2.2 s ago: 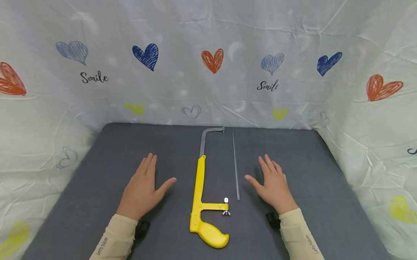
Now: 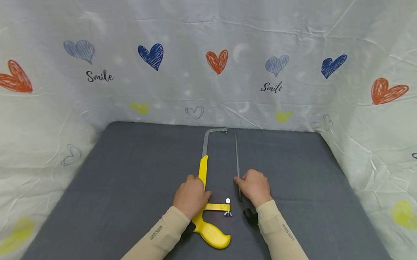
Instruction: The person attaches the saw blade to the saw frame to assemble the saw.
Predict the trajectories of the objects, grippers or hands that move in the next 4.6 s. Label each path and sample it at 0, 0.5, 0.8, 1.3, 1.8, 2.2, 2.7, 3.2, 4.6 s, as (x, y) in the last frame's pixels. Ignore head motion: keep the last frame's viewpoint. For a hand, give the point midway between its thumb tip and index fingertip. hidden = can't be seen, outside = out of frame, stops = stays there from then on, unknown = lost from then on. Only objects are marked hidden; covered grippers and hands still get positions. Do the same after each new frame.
thin metal saw blade: (238, 166) (238, 166) (238, 167) (237, 166) (238, 167) (236, 166) (230, 164) stops
right hand: (226, 181) (228, 181) (228, 182) (226, 181) (227, 180) (224, 178) (220, 178) stops

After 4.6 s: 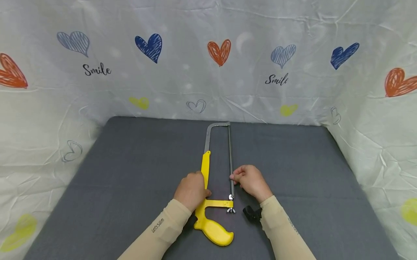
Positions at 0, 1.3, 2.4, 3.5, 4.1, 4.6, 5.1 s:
left hand: (194, 186) (194, 186) (215, 201) (198, 187) (192, 188) (190, 184) (190, 183)
right hand: (219, 175) (218, 177) (219, 177) (221, 182) (218, 209) (216, 211) (216, 211)

